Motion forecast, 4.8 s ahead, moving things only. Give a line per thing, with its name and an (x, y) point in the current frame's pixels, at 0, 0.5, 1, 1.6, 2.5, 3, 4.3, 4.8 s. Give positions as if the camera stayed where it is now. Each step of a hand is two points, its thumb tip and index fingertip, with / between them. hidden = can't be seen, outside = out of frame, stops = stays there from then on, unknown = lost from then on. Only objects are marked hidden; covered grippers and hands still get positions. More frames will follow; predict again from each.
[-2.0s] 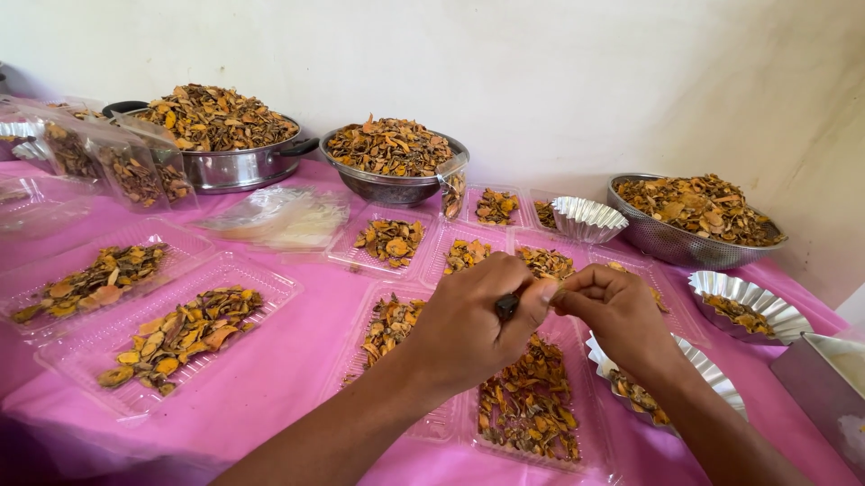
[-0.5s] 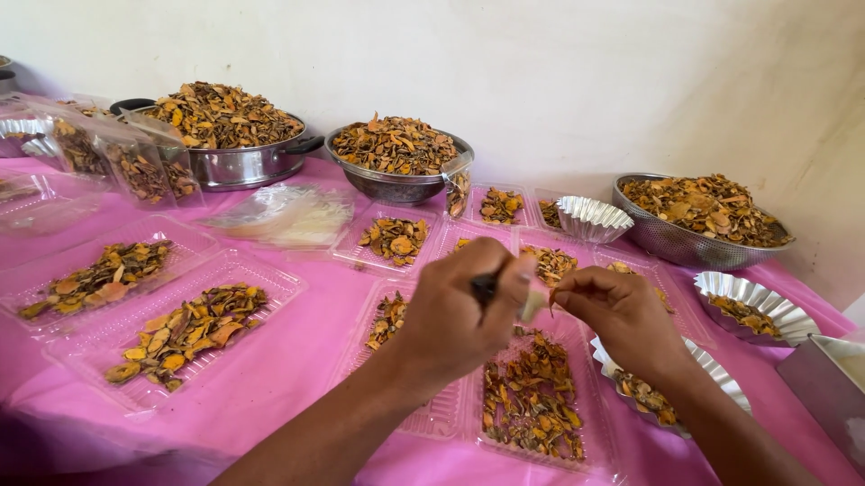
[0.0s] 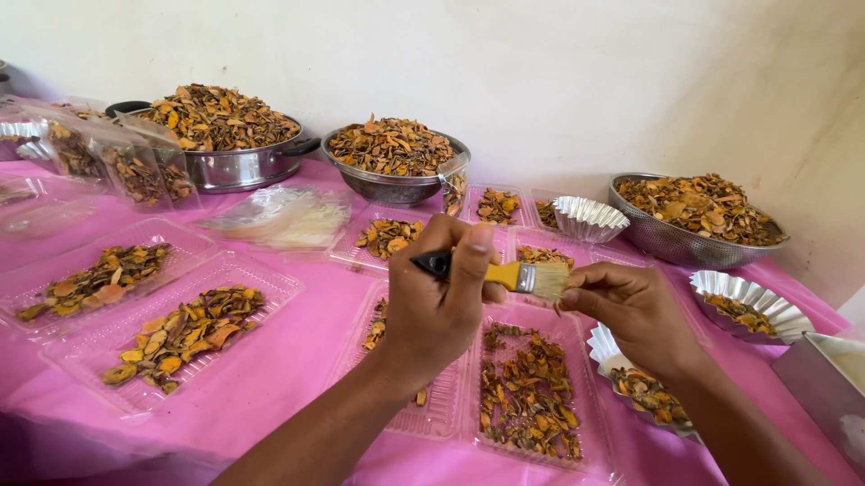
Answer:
small paintbrush with yellow and black handle: (495, 273) (504, 280) (513, 298) (512, 297) (506, 298) (503, 299) (508, 299) (520, 300)
dried orange-brown root slice: (558, 305) (571, 278) hidden hidden hidden hidden hidden hidden
dried orange-brown root slice: hidden hidden hidden hidden hidden (540, 343) (558, 307) (565, 306)
left hand: (483, 233)/(490, 270) (484, 231)/(499, 269) (522, 268)/(496, 299) (530, 270)/(508, 296) (533, 273)/(507, 298) (534, 266)/(512, 300) (545, 282)/(526, 303) (536, 281)/(520, 300)
right hand: (567, 297)/(563, 288) (581, 285)/(580, 272) (586, 319)/(635, 340) (551, 361)/(538, 366) (547, 359)/(538, 366) (547, 343)/(548, 348) (563, 309)/(558, 317) (567, 305)/(559, 321)

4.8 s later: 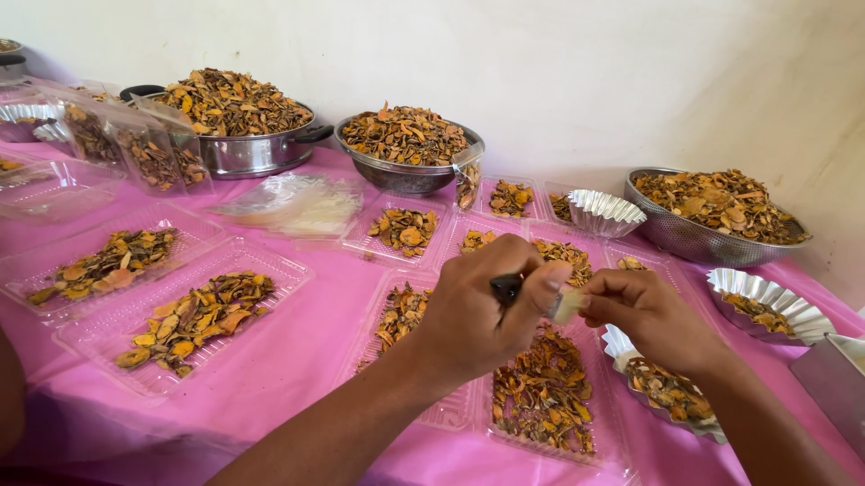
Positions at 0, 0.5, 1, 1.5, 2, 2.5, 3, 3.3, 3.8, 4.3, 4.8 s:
small paintbrush with yellow and black handle: (538, 296) (526, 293) (524, 291) (524, 290) (528, 293) (529, 287) (532, 287) (521, 292) (526, 284) (538, 284) (534, 289)
dried orange-brown root slice: hidden hidden hidden hidden hidden (577, 293) (571, 290) (572, 288) (574, 286) (589, 280) hidden
right hand: (581, 302)/(571, 317) (636, 331)/(691, 338) (557, 324)/(571, 332) (552, 315)/(538, 310) (571, 302)/(567, 307) (583, 284)/(572, 289) (582, 290)/(575, 287) (576, 297)/(566, 285) (587, 290)/(573, 284) (596, 285)/(584, 278) (631, 345)/(652, 354)

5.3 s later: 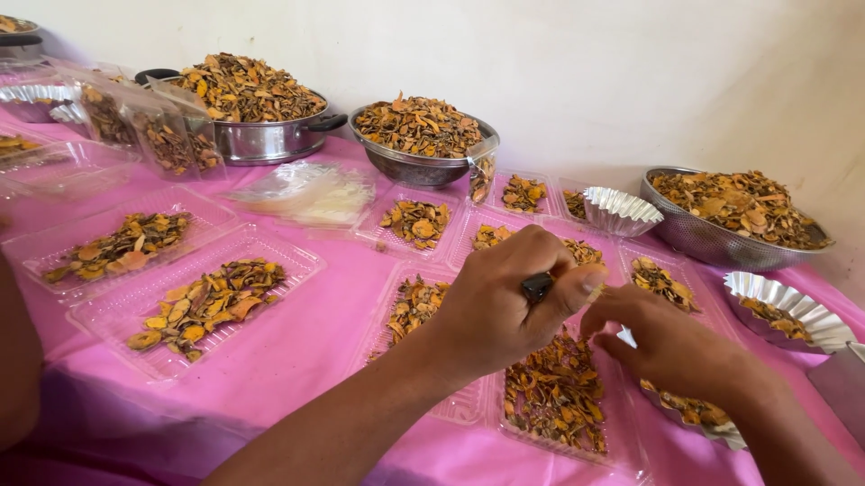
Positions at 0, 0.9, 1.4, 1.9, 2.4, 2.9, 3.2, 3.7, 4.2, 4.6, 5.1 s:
small paintbrush with yellow and black handle: (557, 288) (559, 282) (565, 285) (554, 294) (561, 294) (572, 299) (569, 293) (566, 293) (564, 298) (556, 305) (559, 312)
dried orange-brown root slice: hidden (604, 305) (618, 283) (607, 288) (606, 280) (611, 280) hidden hidden hidden hidden hidden
left hand: (592, 282)/(556, 292) (562, 260)/(546, 280) (567, 266)/(556, 284) (568, 262)/(542, 287) (591, 295)/(565, 292) (605, 308)/(576, 307) (602, 301)/(572, 295) (596, 291)/(568, 294) (588, 301)/(558, 305) (594, 298)/(560, 306) (593, 303)/(561, 313)
right hand: (593, 337)/(585, 344) (612, 307)/(604, 305) (620, 294)/(605, 286) (620, 288)/(612, 285) (615, 280)/(606, 286) (623, 278)/(620, 285) (684, 356)/(719, 366) (597, 364)/(581, 367) (599, 365)/(595, 379) (598, 357)/(595, 364) (585, 316)/(587, 322)

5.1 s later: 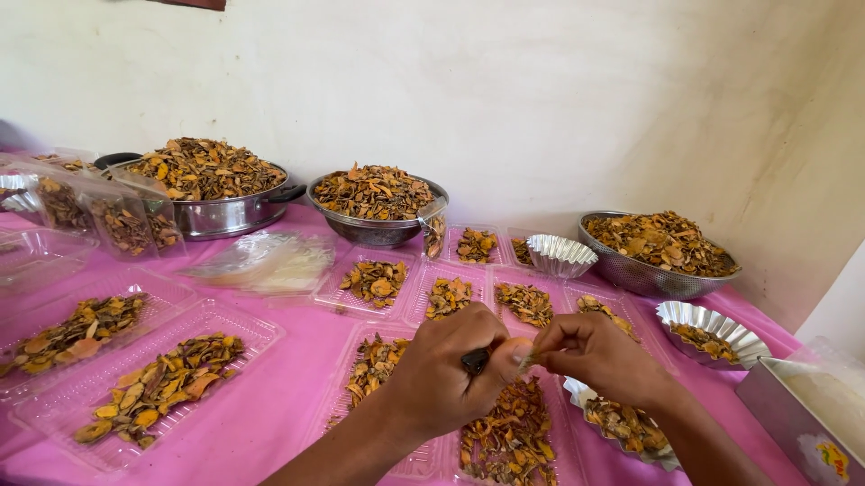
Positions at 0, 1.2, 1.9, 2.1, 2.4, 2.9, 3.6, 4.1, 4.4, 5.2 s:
small paintbrush with yellow and black handle: (495, 360) (502, 338) (501, 344) (505, 351) (509, 363) (491, 343) (493, 342) (492, 344) (492, 341) (491, 351)
dried orange-brown root slice: (528, 360) (538, 344) (547, 352) (560, 356) hidden hidden hidden hidden hidden hidden
left hand: (520, 349)/(498, 361) (506, 327)/(496, 336) (501, 319)/(493, 338) (511, 321)/(504, 343) (533, 337)/(512, 360) (512, 322)/(496, 338) (516, 322)/(494, 340) (509, 319)/(489, 338) (499, 312)/(481, 335) (488, 311)/(483, 343)
right hand: (534, 359)/(537, 365) (541, 351)/(535, 336) (544, 358)/(537, 350) (566, 359)/(557, 356) (592, 389)/(608, 392) (534, 376)/(528, 364) (543, 345)/(543, 358) (531, 347)/(521, 346) (536, 351)/(531, 340) (548, 342)/(546, 324)

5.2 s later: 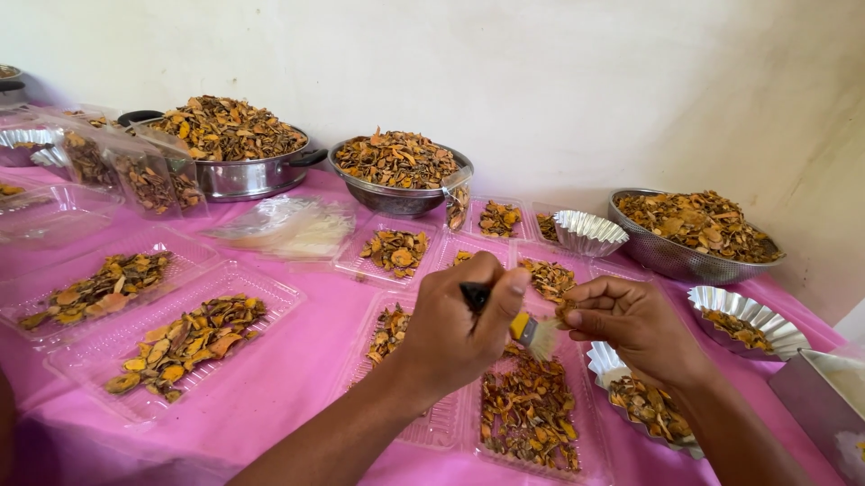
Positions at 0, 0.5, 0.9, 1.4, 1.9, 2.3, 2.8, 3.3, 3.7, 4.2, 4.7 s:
small paintbrush with yellow and black handle: (516, 323) (523, 311) (518, 322) (507, 300) (511, 303) (509, 303) (506, 302) (507, 302) (509, 304) (530, 310) (526, 305)
left hand: (515, 282)/(508, 314) (518, 282)/(516, 313) (525, 272)/(510, 307) (498, 274)/(496, 308) (518, 281)/(495, 307) (524, 281)/(501, 302) (529, 277)/(505, 300) (526, 284)/(501, 304) (526, 285)/(504, 304) (538, 290)/(527, 306) (533, 278)/(515, 302)
right hand: (569, 318)/(568, 300) (567, 323)/(565, 303) (567, 325)/(564, 307) (564, 312)/(564, 322) (649, 378)/(667, 382) (532, 341)/(497, 340) (492, 341)/(512, 346) (502, 351)/(505, 347) (541, 338)/(556, 349) (584, 313)/(569, 305) (575, 313)/(559, 300)

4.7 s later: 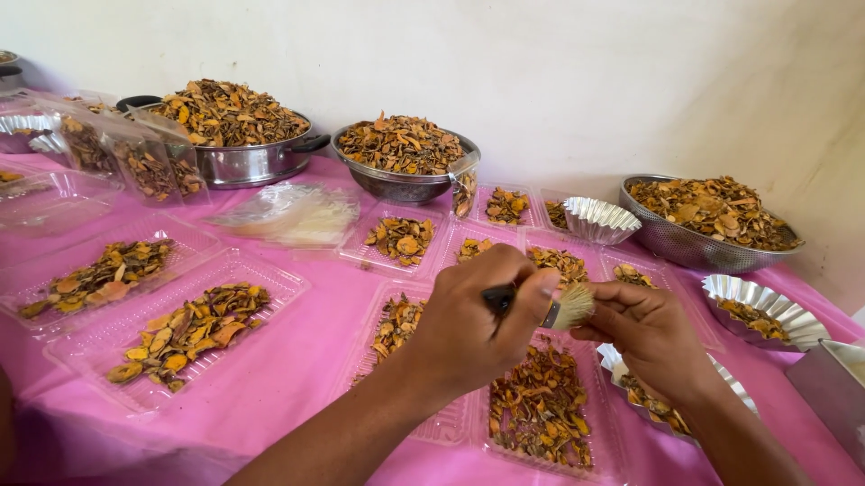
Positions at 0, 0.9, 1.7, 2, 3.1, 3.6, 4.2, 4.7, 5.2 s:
small paintbrush with yellow and black handle: (539, 308) (535, 312) (529, 306) (528, 308) (520, 303) (520, 303) (519, 302) (539, 328) (526, 298)
dried orange-brown root slice: hidden hidden hidden hidden hidden hidden (550, 381) (561, 351) (572, 324)
left hand: (547, 279)/(527, 303) (544, 289)/(530, 309) (550, 292)/(529, 312) (548, 293)/(525, 314) (559, 288)/(524, 308) (560, 287)/(524, 307) (559, 286)/(523, 304) (582, 319)/(546, 327) (526, 268)/(517, 292)
right hand: (587, 310)/(569, 296) (591, 300)/(589, 304) (584, 309)/(574, 302) (590, 307)/(581, 297) (567, 408)/(540, 403) (558, 403)/(533, 389) (552, 382)/(550, 386) (592, 317)/(578, 326) (587, 327)/(585, 338)

